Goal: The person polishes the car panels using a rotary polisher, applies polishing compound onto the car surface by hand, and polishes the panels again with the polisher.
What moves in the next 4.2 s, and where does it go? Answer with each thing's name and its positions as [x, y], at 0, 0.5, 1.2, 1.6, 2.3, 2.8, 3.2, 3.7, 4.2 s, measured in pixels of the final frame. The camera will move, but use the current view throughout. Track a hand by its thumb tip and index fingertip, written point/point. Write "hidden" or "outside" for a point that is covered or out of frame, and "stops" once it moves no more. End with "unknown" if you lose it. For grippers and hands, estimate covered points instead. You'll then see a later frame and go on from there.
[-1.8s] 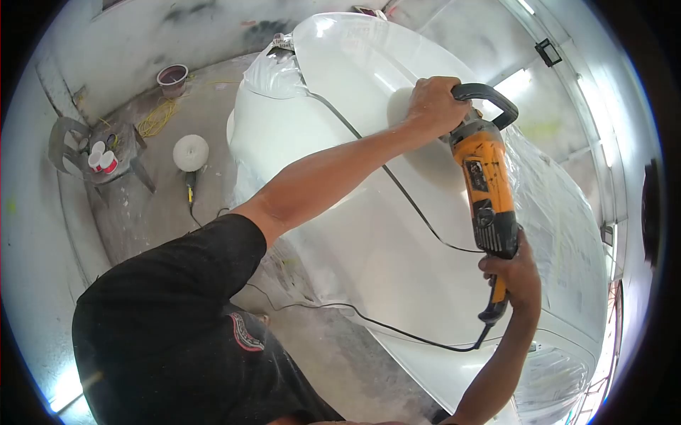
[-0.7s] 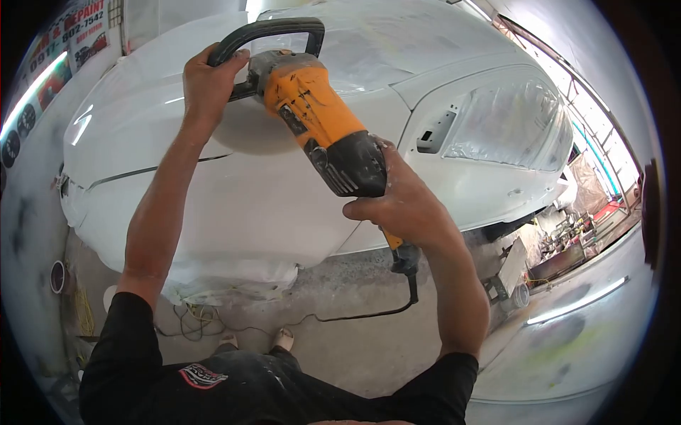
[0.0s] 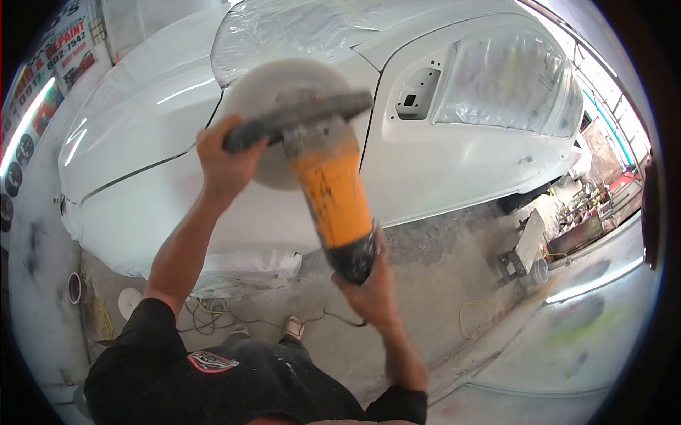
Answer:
orange and black rotary polisher: [329, 181] [375, 173] [248, 248] [307, 215] [146, 247] [80, 252] [134, 278] [165, 272] [111, 285]
left hand: [259, 128]/[247, 131] [353, 119]/[330, 122] [185, 241]/[177, 261] [243, 200]/[226, 210] [106, 250]/[100, 257] [62, 255]/[61, 259] [96, 278]/[92, 281] [118, 267]/[117, 280] [79, 287]/[78, 291]
right hand: [337, 273]/[381, 222] [353, 261]/[392, 220] [290, 305]/[304, 259] [340, 294]/[367, 247] [223, 322]/[226, 261] [116, 296]/[109, 247] [179, 319]/[178, 282] [218, 316]/[218, 288] [150, 317]/[146, 286]

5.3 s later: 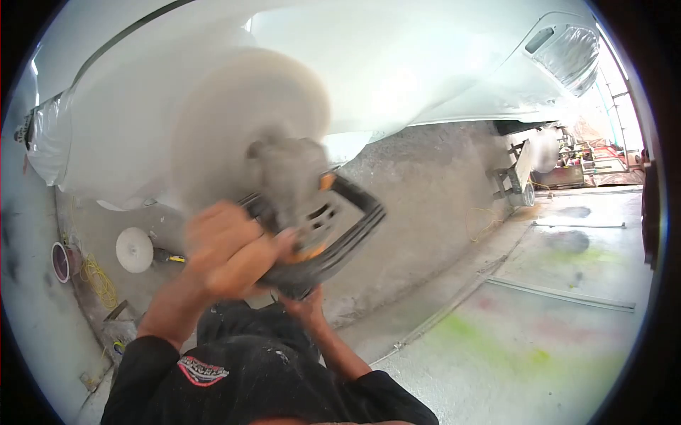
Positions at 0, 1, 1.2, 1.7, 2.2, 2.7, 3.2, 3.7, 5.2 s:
orange and black rotary polisher: [300, 223] [455, 161] [448, 169] [403, 131] [482, 151] [489, 148] [437, 118] [541, 100] [547, 102]
left hand: [281, 248]/[275, 244] [503, 108]/[497, 102] [492, 105]/[483, 92] [388, 109]/[365, 119] [516, 113]/[518, 108] [521, 118]/[522, 110] [470, 131]/[474, 128] [561, 72]/[559, 62] [566, 59]/[568, 51]
right hand: [274, 291]/[300, 259] [397, 205]/[413, 193] [398, 209]/[423, 193] [346, 266]/[368, 242] [432, 202]/[447, 188] [441, 195]/[455, 183] [370, 246]/[386, 225] [499, 158]/[511, 147] [508, 183]/[521, 148]

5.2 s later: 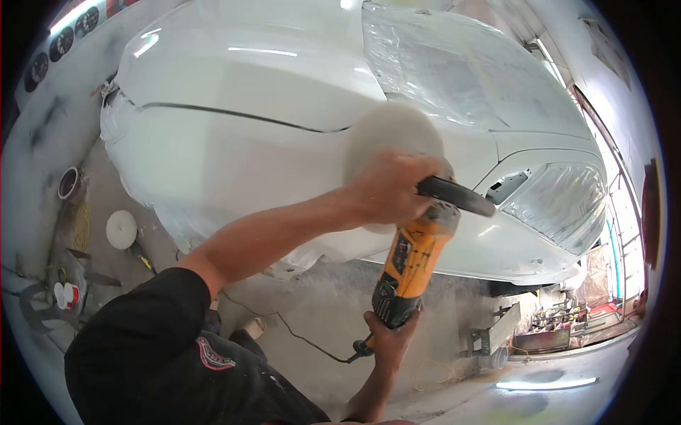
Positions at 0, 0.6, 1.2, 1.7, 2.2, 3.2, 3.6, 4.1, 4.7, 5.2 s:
orange and black rotary polisher: [420, 244] [285, 40] [361, 52] [349, 53] [338, 63] [464, 158] [498, 166] [385, 255] [404, 271] [244, 263]
left hand: [430, 192]/[432, 182] outside outside outside outside [457, 54]/[449, 47] [499, 72]/[492, 72] [406, 207]/[397, 210] [431, 238]/[427, 233] [231, 238]/[207, 247]
right hand: [368, 316]/[408, 293] [252, 114]/[317, 79] [325, 109]/[386, 110] [305, 121]/[370, 117] [287, 152]/[365, 127] [431, 264]/[473, 224] [461, 251]/[498, 219] [326, 307]/[366, 287] [345, 308]/[374, 298] [222, 308]/[258, 291]

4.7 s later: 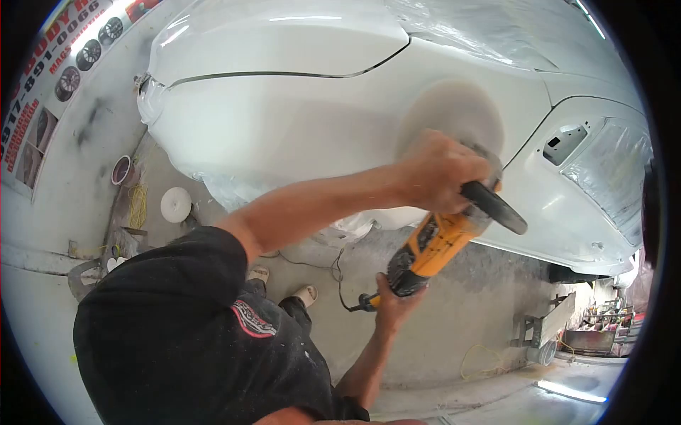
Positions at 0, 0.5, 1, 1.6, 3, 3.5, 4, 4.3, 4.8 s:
orange and black rotary polisher: [445, 232] [268, 219] [346, 248] [400, 260] [386, 277] [386, 274] [382, 270] [371, 280] [340, 266]
left hand: [473, 186]/[467, 179] [240, 186]/[216, 196] [358, 224]/[344, 224] [435, 245]/[424, 246] [415, 268]/[411, 268] [404, 262]/[412, 261] [401, 261]/[403, 257] [393, 270]/[397, 268] [368, 275]/[369, 279]
right hand: [380, 274]/[415, 265] [252, 268]/[292, 252] [290, 282]/[324, 273] [341, 288]/[363, 277] [345, 294]/[360, 284] [353, 294]/[361, 286] [352, 290]/[358, 285] [333, 303]/[343, 294] [298, 300]/[308, 284]

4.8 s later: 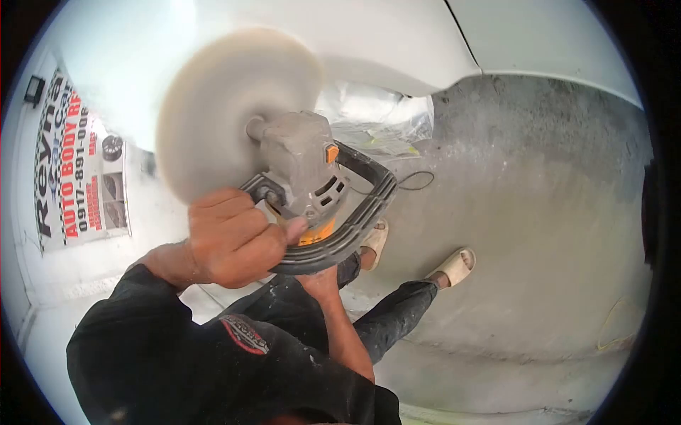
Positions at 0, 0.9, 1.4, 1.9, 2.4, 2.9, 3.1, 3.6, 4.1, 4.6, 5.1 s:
orange and black rotary polisher: [309, 202] [401, 193] [335, 198] [219, 203] [272, 209] [203, 188] [186, 196] [206, 187] [185, 213] [132, 197] [112, 183]
left hand: [287, 227]/[264, 242] [449, 177]/[451, 173] [356, 211]/[352, 211] [174, 235]/[160, 250] [240, 216]/[220, 219] [149, 208]/[143, 213] [141, 212]/[136, 217] [157, 223]/[151, 226] [138, 220]/[129, 216] [104, 196]/[104, 204] [74, 173]/[72, 176]
right hand: [287, 268]/[309, 238] [347, 222]/[359, 210] [282, 252]/[307, 230] [228, 247]/[242, 224] [268, 228]/[284, 217] [226, 225]/[234, 213] [212, 221]/[218, 212] [211, 222]/[225, 209] [213, 231]/[229, 221] [164, 229]/[170, 208] [180, 235]/[183, 225]

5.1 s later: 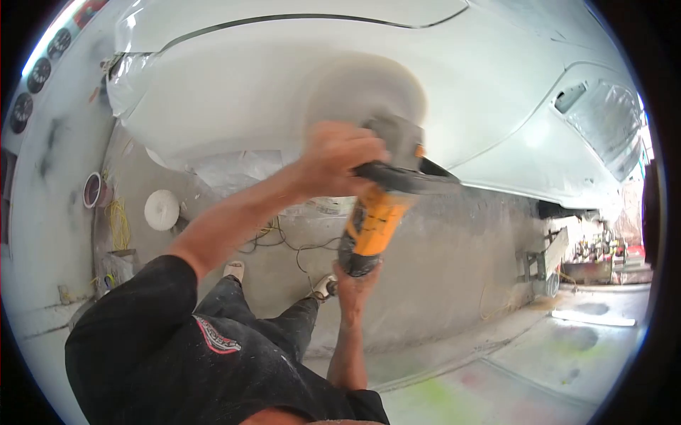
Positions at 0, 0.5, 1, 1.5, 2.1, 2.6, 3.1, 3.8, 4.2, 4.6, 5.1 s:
orange and black rotary polisher: [383, 202] [409, 184] [355, 121] [295, 189] [406, 231] [416, 237] [390, 209] [512, 182] [342, 176] [161, 157] [373, 158]
left hand: [379, 164]/[371, 163] [394, 129]/[375, 130] [117, 58]/[82, 115] [145, 120]/[121, 151] [420, 201]/[419, 192] [451, 198]/[451, 185] [360, 169]/[342, 153] [525, 125]/[528, 110] [245, 94]/[227, 104] [92, 136]/[84, 149] [289, 70]/[248, 87]
right hand: [338, 263]/[367, 249] [368, 264]/[400, 238] [395, 305]/[449, 218] [329, 298]/[381, 238] [356, 276]/[384, 262] [371, 277]/[396, 265] [347, 286]/[383, 269] [459, 261]/[488, 246] [343, 276]/[385, 244] [208, 250]/[247, 202] [372, 285]/[423, 245]

